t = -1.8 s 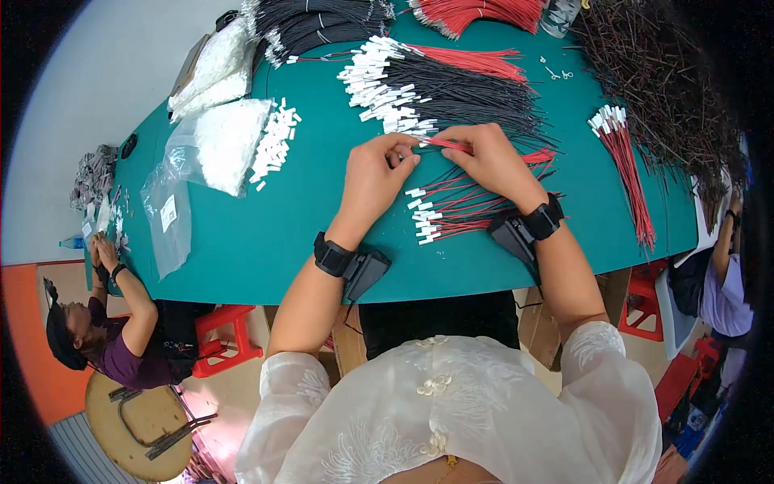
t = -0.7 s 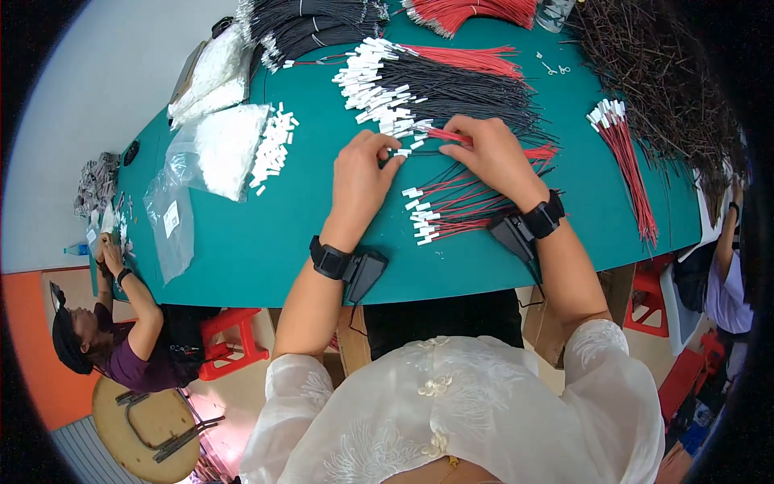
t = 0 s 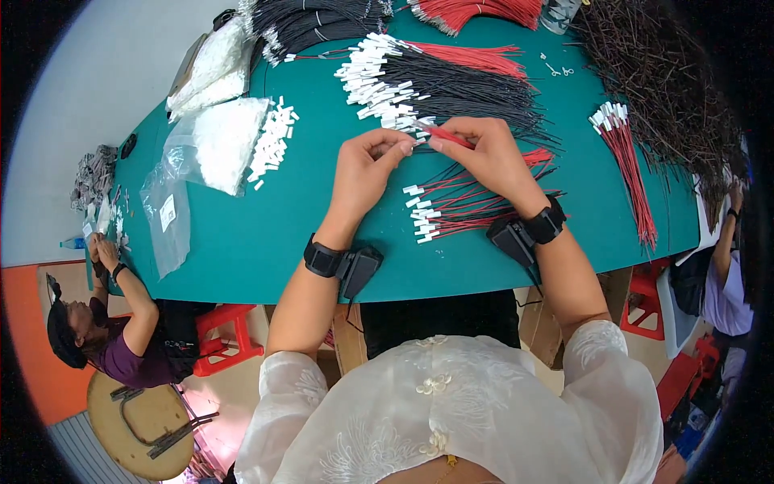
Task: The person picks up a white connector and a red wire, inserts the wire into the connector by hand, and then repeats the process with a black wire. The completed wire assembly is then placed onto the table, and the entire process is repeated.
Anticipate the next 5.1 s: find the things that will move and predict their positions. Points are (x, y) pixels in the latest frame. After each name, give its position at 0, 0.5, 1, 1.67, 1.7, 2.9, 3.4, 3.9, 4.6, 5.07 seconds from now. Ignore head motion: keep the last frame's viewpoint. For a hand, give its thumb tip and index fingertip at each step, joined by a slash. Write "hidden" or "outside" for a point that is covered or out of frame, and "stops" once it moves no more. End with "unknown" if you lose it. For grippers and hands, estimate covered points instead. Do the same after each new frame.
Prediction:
white connector with wire: (410, 145) (414, 147) (403, 153) (404, 151) (404, 151) (414, 153) (416, 155) (421, 157) (409, 153) (412, 151)
left hand: (408, 145)/(410, 143) (412, 147)/(416, 145) (399, 139)/(399, 136) (398, 158)/(394, 149) (400, 158)/(396, 149) (413, 157)/(413, 146) (415, 160)/(415, 148) (417, 161)/(418, 151) (402, 155)/(400, 147) (408, 147)/(410, 145)

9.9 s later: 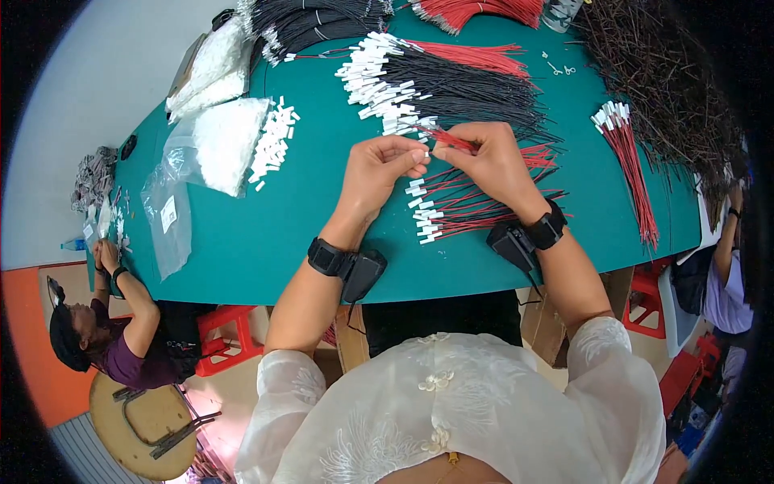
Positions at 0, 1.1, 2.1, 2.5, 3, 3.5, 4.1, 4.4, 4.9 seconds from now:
white connector with wire: (424, 154) (415, 175) stops
left hand: (422, 151)/(425, 146) (417, 169)/(412, 160) (416, 156)/(412, 149) (420, 152)/(420, 149) (420, 152)/(422, 148) (415, 149)/(418, 143) (411, 146)/(416, 141) (410, 142)/(414, 135) (413, 150)/(414, 140)
right hand: (442, 152)/(447, 144) (449, 136)/(458, 140) (438, 152)/(445, 150) (439, 150)/(446, 145) (442, 149)/(449, 144) (442, 149)/(447, 146) stops

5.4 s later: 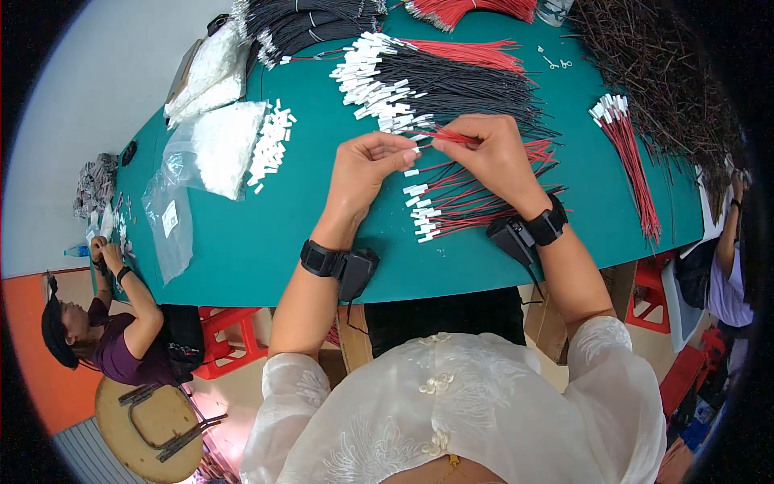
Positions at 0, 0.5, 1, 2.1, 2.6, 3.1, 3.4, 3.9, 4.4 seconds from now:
white connector with wire: (415, 150) (417, 152) (419, 153) (419, 180) stops
left hand: (413, 153)/(413, 145) (415, 154)/(414, 147) (416, 154)/(415, 147) (421, 156)/(418, 141) (410, 146)/(409, 138) (411, 144)/(414, 132) (404, 135)/(406, 129) (414, 152)/(415, 140) (407, 136)/(411, 133)

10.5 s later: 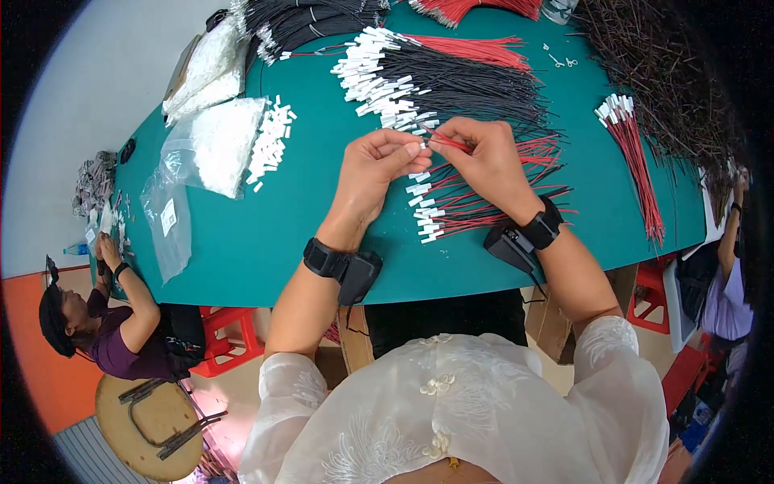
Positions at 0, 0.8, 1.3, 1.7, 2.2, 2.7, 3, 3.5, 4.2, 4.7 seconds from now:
bunch of red wires: (466, 148) (476, 129) (471, 133) (465, 140) (466, 141) (466, 137) (469, 134) (472, 131) (471, 135) (469, 137)
white connector with wire: (422, 145) (425, 182) stops
left hand: (412, 143)/(418, 140) (423, 171)/(420, 166) (421, 150)/(417, 138) (414, 145)/(413, 140) (412, 140)/(416, 136) (415, 143)/(419, 139) (415, 142)/(418, 137) (411, 141)/(415, 139) stops
right hand: (436, 144)/(439, 138) (460, 124)/(469, 128) (452, 129)/(461, 132) (442, 143)/(451, 147) (439, 141)/(445, 141) (440, 141)/(446, 138) (442, 139)/(447, 134) (445, 136)/(450, 130) (445, 140)/(450, 133) (441, 142)/(448, 134)

